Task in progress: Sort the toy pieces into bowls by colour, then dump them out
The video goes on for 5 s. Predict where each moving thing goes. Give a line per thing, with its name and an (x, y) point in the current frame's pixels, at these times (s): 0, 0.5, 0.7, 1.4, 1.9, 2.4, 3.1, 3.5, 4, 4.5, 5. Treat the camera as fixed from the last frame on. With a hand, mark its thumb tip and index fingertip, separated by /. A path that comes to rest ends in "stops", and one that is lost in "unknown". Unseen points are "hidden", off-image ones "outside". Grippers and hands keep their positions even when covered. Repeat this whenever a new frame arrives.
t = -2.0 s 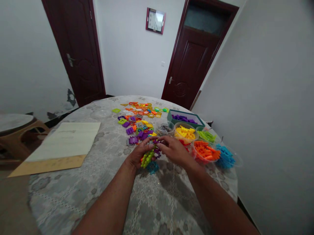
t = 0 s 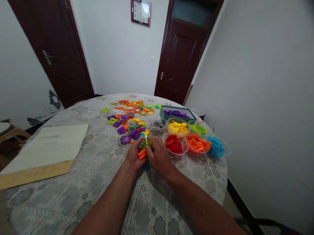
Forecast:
small bunch of green, orange and grey toy pieces: (144, 148) (146, 147) (145, 147) (147, 148) (148, 149) (147, 151) (146, 151) (146, 152) (145, 152) (147, 151) (148, 154)
lime green square tile: (148, 144) (156, 137) (169, 133) (194, 126) hidden hidden hidden hidden hidden hidden hidden
lime green square tile: hidden (149, 143) (149, 144) (150, 145) (152, 146) (152, 149) (193, 124) hidden hidden hidden hidden
lime green square tile: hidden hidden hidden hidden hidden hidden (149, 148) (149, 148) (170, 133) (197, 122) hidden
grey lattice toy piece: hidden hidden hidden hidden hidden hidden hidden hidden (146, 148) (148, 147) (155, 143)
left hand: (146, 138)/(148, 138) (144, 139)/(147, 138) (145, 140)/(147, 139) (146, 140)/(148, 139) (148, 140)/(150, 139) (148, 140)/(149, 140) (148, 141)/(149, 139) (149, 140)/(150, 140) (148, 141)/(150, 141) (149, 143)/(149, 140) (154, 142)/(153, 140)
right hand: (148, 147)/(145, 137) (159, 141)/(159, 132) (175, 135)/(171, 128) (198, 126)/(194, 122) (156, 152)/(153, 143) (157, 152)/(154, 148) (194, 125)/(193, 124) (150, 154)/(149, 145) (176, 134)/(173, 131) (202, 121)/(199, 119) (163, 147)/(160, 141)

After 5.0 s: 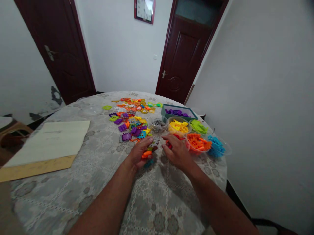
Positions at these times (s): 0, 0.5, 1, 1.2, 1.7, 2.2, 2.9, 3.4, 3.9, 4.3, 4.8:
grey lattice toy piece: (156, 141) (155, 141) (152, 141) (154, 141) (156, 134) hidden hidden hidden hidden hidden hidden
lime green square tile: hidden hidden hidden (147, 149) (150, 148) (148, 147) (186, 124) (194, 123) hidden hidden hidden
orange ridged toy piece: (147, 155) (146, 154) (145, 152) (146, 154) (145, 155) (144, 155) (143, 154) (144, 152) (145, 152) (174, 128) (191, 126)
left hand: (155, 140)/(154, 138) (154, 139)/(154, 139) (150, 137)/(150, 138) (152, 139)/(153, 139) (149, 135)/(155, 141) (149, 136)/(154, 140) (150, 137)/(155, 139) (145, 135)/(152, 138) (144, 133)/(153, 138) (139, 132)/(146, 136) (138, 133)/(144, 136)
right hand: (164, 145)/(161, 139) (165, 145)/(162, 138) (168, 149)/(164, 144) (166, 149)/(164, 142) (160, 134)/(158, 131) (154, 138)/(149, 135) (191, 125)/(189, 124) (194, 126)/(193, 124) (147, 156)/(142, 150) (175, 130)/(172, 127) (193, 126)/(190, 123)

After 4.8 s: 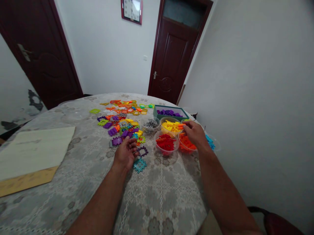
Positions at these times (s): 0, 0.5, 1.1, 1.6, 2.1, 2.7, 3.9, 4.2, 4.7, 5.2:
orange ridged toy piece: (182, 126) (191, 141) hidden hidden hidden hidden hidden hidden hidden hidden
large bunch of mixed-colour toy pieces: (126, 135) (126, 135) (126, 135) (126, 135) (129, 135) (129, 138) (133, 148) (135, 150) stops
left hand: (129, 137)/(135, 140) (129, 138)/(134, 140) (122, 137)/(124, 138) (112, 138)/(109, 135) unknown
right hand: (184, 126)/(182, 123) (195, 141)/(192, 139) (192, 140)/(188, 138) (138, 174)/(137, 156) (131, 151)/(138, 139) (130, 152)/(133, 141) (138, 144)/(135, 141) (140, 143)/(135, 140) (144, 139)/(138, 139) (141, 137)/(136, 134)

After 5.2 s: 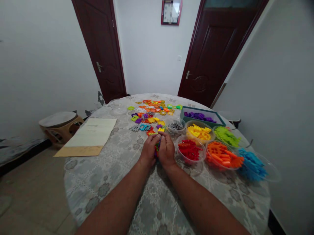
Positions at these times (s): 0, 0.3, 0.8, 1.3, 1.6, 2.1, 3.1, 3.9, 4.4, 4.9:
teal lattice square piece: hidden hidden (153, 144) (147, 142) (151, 143) (159, 143) (264, 153) (264, 168) hidden hidden
large bunch of mixed-colour toy pieces: (157, 149) (152, 146) (149, 142) (146, 140) (149, 141) (149, 140) (155, 138) (158, 141) (160, 143) (159, 145)
purple ridged toy piece: hidden hidden hidden hidden hidden hidden (155, 131) (159, 133) (162, 136) (173, 132)
orange ridged toy piece: hidden hidden hidden hidden hidden (150, 144) (154, 144) (157, 146) (159, 150) (158, 151)
lime green square frame piece: hidden hidden hidden hidden hidden hidden (152, 139) (155, 141) (158, 144) (158, 146)
left hand: (161, 136)/(161, 135) (155, 133)/(156, 132) (149, 135)/(150, 132) (147, 134)/(149, 133) (149, 135)/(151, 133) (149, 134)/(151, 131) (154, 136)/(155, 129) (156, 136)/(158, 131) (161, 138)/(161, 134) (162, 139)/(160, 135)
right hand: (164, 136)/(159, 133) (158, 130)/(153, 124) (157, 123)/(158, 117) (148, 151)/(146, 142) (152, 151)/(150, 141) (162, 145)/(163, 137) (272, 155)/(269, 148) (280, 175)/(270, 167) (187, 150)/(183, 139) (176, 135)/(172, 128)

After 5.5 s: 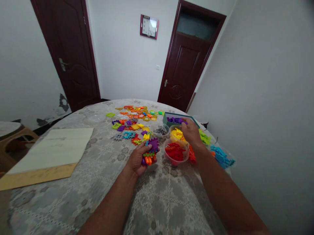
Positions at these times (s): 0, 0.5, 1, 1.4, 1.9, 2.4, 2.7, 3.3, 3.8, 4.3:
large bunch of mixed-colour toy pieces: (151, 151) (152, 155) (150, 153) (152, 155) (153, 158) (149, 155) stops
purple square tile: (154, 145) (156, 145) (168, 154) (181, 118) hidden hidden hidden hidden hidden hidden
light blue square frame piece: hidden hidden (152, 146) (154, 147) (157, 150) (165, 124) (161, 131) (161, 131) (190, 135) (230, 153)
left hand: (153, 146)/(151, 141) (157, 147)/(154, 143) (154, 146)/(151, 144) (155, 147)/(153, 145) (158, 150)/(158, 147) (151, 149)/(151, 143) (150, 150)/(151, 143) (150, 150)/(151, 142) stops
right hand: (181, 123)/(178, 119) (162, 143)/(157, 142) (171, 148)/(166, 146) (183, 122)/(182, 117) (161, 146)/(157, 147) (168, 125)/(167, 122) (168, 133)/(163, 131) (165, 131)/(166, 132) (196, 136)/(194, 133) (235, 151)/(235, 149)

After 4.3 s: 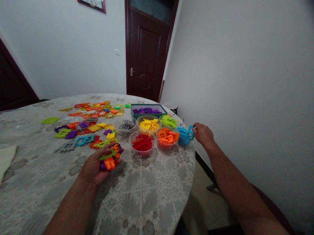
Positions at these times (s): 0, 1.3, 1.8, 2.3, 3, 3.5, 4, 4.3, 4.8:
orange ridged toy piece: (109, 164) (147, 134) (165, 126) (163, 134) hidden hidden hidden hidden hidden
lime green square frame piece: (107, 155) (106, 154) (107, 154) (108, 153) (109, 154) (109, 155) (122, 148) (142, 126) (171, 119)
left hand: (114, 152)/(116, 141) (109, 146)/(112, 144) (110, 146)/(113, 144) (111, 146)/(114, 143) (110, 146)/(114, 144) (108, 144)/(114, 147) (114, 153)/(115, 145) (113, 153)/(114, 144) (113, 150)/(114, 145)
right hand: (194, 129)/(194, 127) (144, 139)/(141, 133) (166, 124)/(165, 121) (163, 131)/(162, 130) (149, 139)/(145, 137) (115, 159)/(108, 155) (126, 147)/(127, 140) (145, 132)/(144, 127) (175, 117)/(174, 116)

